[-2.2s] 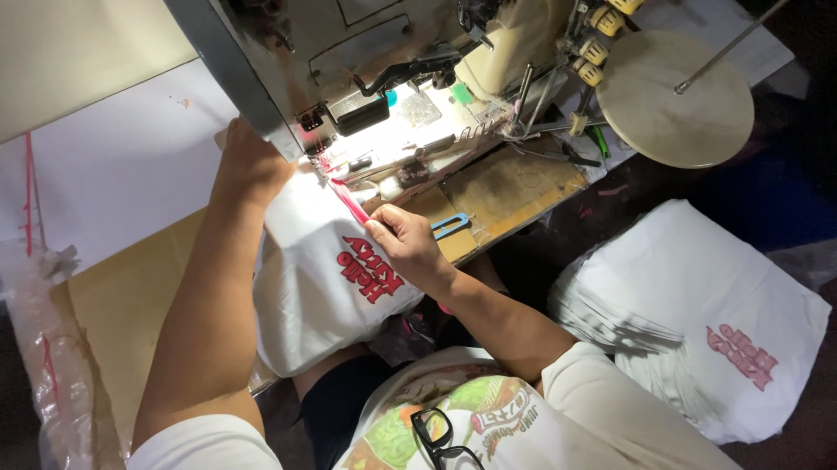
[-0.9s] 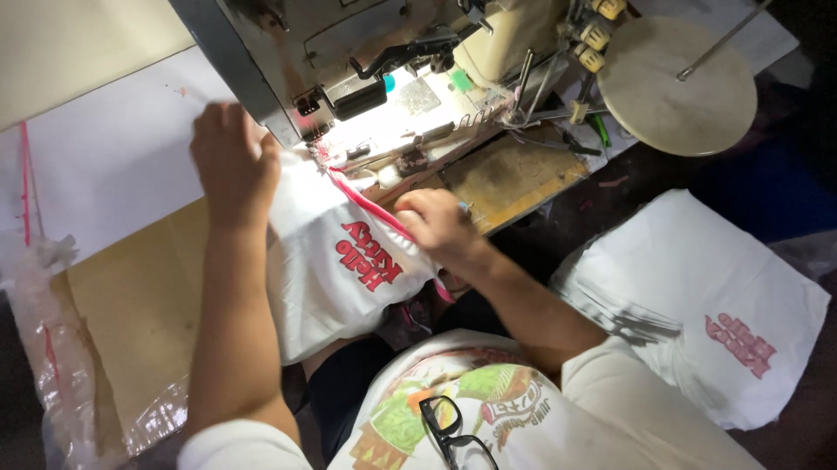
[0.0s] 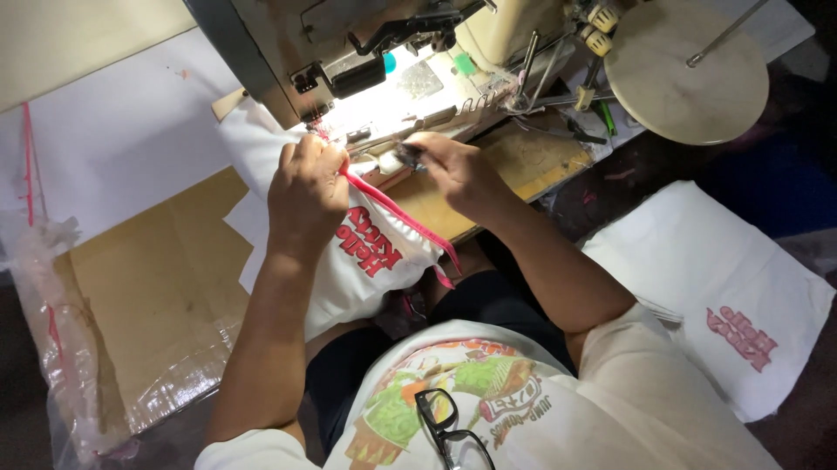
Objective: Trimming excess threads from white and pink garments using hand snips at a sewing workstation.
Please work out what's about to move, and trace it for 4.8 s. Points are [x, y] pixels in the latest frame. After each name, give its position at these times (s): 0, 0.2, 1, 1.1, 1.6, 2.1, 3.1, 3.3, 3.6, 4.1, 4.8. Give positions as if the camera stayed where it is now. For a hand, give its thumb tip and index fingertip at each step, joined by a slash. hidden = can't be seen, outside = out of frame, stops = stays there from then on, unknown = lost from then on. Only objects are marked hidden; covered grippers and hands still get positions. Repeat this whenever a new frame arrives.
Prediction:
white Hello Kitty garment with pink trim: [351, 251] [350, 245] [329, 239] [329, 239] [330, 230] [330, 230] [337, 222] [337, 222] [337, 220] [334, 223] [349, 228]
blue-handled thread snips: [412, 157] [381, 153] [401, 172] [434, 182] [474, 179] stops
left hand: [327, 180]/[341, 175] [324, 183]/[333, 176] [369, 239]/[371, 245] [438, 308]/[439, 305] [332, 279]/[337, 272] [319, 303]/[325, 292] [318, 302]/[330, 293] [318, 301]/[329, 286] [309, 300]/[322, 282] [281, 287]/[300, 272] [294, 213]/[302, 205]
right hand: [423, 165]/[410, 155] [391, 167]/[387, 143] [406, 185]/[406, 162] [435, 194]/[435, 176] [375, 213]/[379, 215] [382, 211]/[386, 222] [396, 203]/[396, 218] [396, 201]/[396, 214] [397, 200]/[397, 213] [397, 199]/[401, 214] [376, 200]/[378, 208]

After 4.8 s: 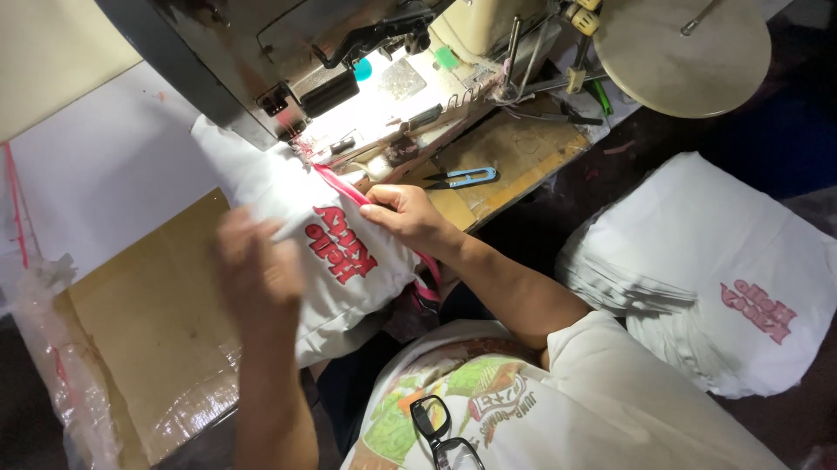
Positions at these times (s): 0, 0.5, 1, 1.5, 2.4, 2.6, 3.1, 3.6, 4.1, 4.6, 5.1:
white Hello Kitty garment with pink trim: [333, 248] [340, 250] [322, 254] [315, 253] [317, 256] [314, 258] [315, 245] [307, 246] [296, 244] [291, 246] [315, 252]
left hand: [277, 237]/[283, 228] [317, 196]/[321, 184] [271, 130]/[260, 111] [261, 134]/[264, 125] [264, 123]/[263, 102] [264, 116]/[240, 81] [278, 300]/[284, 292] [230, 266]/[242, 264] [213, 257]/[225, 250] [207, 250]/[220, 252] [301, 224]/[302, 200]
right hand: [361, 212]/[365, 221] [352, 199]/[339, 168] [353, 198]/[321, 174] [374, 200]/[332, 179] [363, 201]/[329, 171] [362, 197]/[324, 167] [381, 211]/[356, 207] [375, 217]/[353, 213] [366, 217]/[348, 218] [363, 228]/[347, 229] [354, 230]/[345, 231]

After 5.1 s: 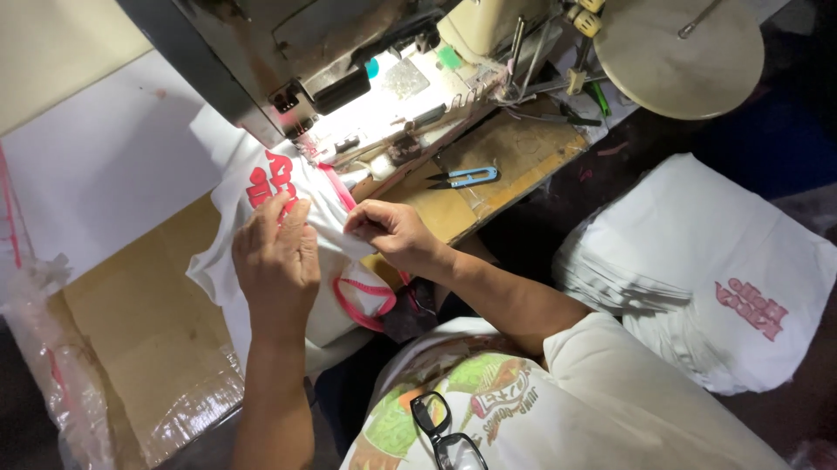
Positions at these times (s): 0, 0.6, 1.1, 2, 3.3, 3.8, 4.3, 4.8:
white Hello Kitty garment with pink trim: [320, 255] [313, 246] [307, 245] [303, 242] [297, 244] [288, 250] [286, 254] [271, 285]
blue-handled thread snips: [464, 176] [464, 176] [464, 176] [464, 176] [464, 176] [464, 176] [464, 176] [454, 191]
left hand: [305, 226]/[306, 202] [290, 218]/[292, 192] [283, 211]/[284, 185] [271, 196]/[273, 170] [275, 192]/[289, 174] [256, 177]/[269, 159] [217, 180]/[219, 153] [225, 266]/[179, 228]
right hand: [356, 232]/[347, 232] [358, 221]/[348, 223] [358, 219]/[346, 220] [357, 209]/[345, 210] [355, 201]/[341, 202] [348, 187]/[333, 181] [378, 198]/[363, 185] [462, 193]/[456, 184]

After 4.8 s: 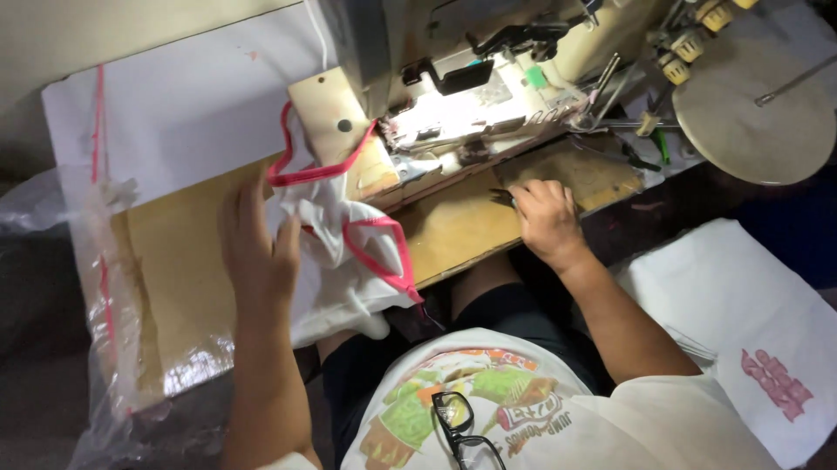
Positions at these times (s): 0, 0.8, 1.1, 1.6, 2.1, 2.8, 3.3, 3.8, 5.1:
white Hello Kitty garment with pink trim: [333, 242] [337, 297] [337, 302] [346, 330] [362, 331] stops
blue-handled thread snips: [510, 200] [446, 284] [426, 327] [425, 379] [426, 373] [423, 410] [422, 384] [425, 409] [443, 381]
left hand: [298, 214]/[270, 169] [320, 359]/[317, 316] [342, 378]/[348, 376] [375, 419]/[382, 421] [397, 416]/[404, 421] [396, 420]/[407, 420] [405, 429]/[413, 432] [398, 421]/[402, 391] [400, 419]/[407, 391]
right hand: [516, 204]/[511, 194] [449, 268]/[437, 263] [418, 331]/[412, 307] [417, 377]/[412, 363] [405, 370]/[405, 374] [418, 407]/[412, 383] [423, 373]/[412, 368] [419, 402]/[410, 386] [420, 379]/[419, 361]

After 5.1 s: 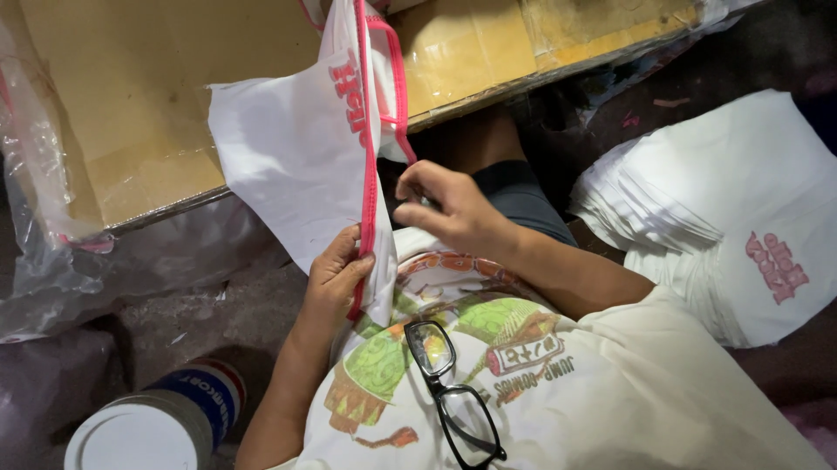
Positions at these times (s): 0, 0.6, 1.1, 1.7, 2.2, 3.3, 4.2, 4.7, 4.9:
white Hello Kitty garment with pink trim: [322, 150] [328, 148] [328, 140] [328, 130] [323, 136] [326, 135] [228, 107] stops
blue-handled thread snips: [421, 198] [411, 188] [421, 175] [424, 146] [420, 158] [410, 217] [486, 94] [485, 88] [486, 87]
left hand: [371, 255]/[381, 226] [366, 254]/[380, 231] [382, 219]/[382, 222] [340, 229]/[340, 226] [291, 220]/[294, 212] [375, 257]/[394, 255] [30, 116]/[4, 95] [21, 93]/[8, 79] [24, 91]/[15, 79]
right hand: [396, 208]/[396, 191] [392, 200]/[396, 210] [404, 189]/[404, 193] [399, 159]/[403, 166] [395, 171]/[399, 177] [404, 225]/[399, 209] [480, 104]/[481, 102] [488, 99]/[484, 93] [489, 98]/[485, 93]

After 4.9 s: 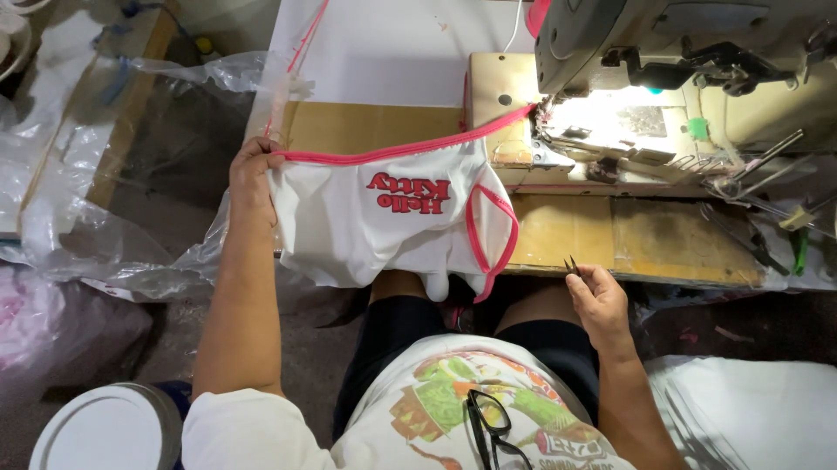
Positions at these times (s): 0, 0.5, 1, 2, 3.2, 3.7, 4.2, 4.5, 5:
white Hello Kitty garment with pink trim: [386, 211] [415, 215] [468, 258] [512, 231] [525, 229] stops
blue-handled thread snips: [575, 270] [587, 273] [533, 284] [614, 228] [643, 230] stops
black-framed eyeglasses: [494, 435] [494, 435] [494, 435] [494, 435] [551, 328] [552, 327] [540, 328] [551, 319] [568, 287]
left hand: [283, 160]/[282, 152] [324, 196]/[327, 190] [445, 308]/[449, 302] [473, 208]/[472, 196] [520, 333]/[545, 319] [532, 354]/[545, 307] [501, 335]/[515, 334] [495, 343]/[496, 353] [506, 298]/[498, 318]
right hand: [572, 276]/[570, 271] [570, 277]/[563, 273] [507, 291]/[508, 292] [597, 232]/[611, 213] [575, 310]/[581, 293] [575, 294]/[564, 271] [560, 336]/[552, 324] [607, 339]/[603, 345] [615, 318]/[612, 309]

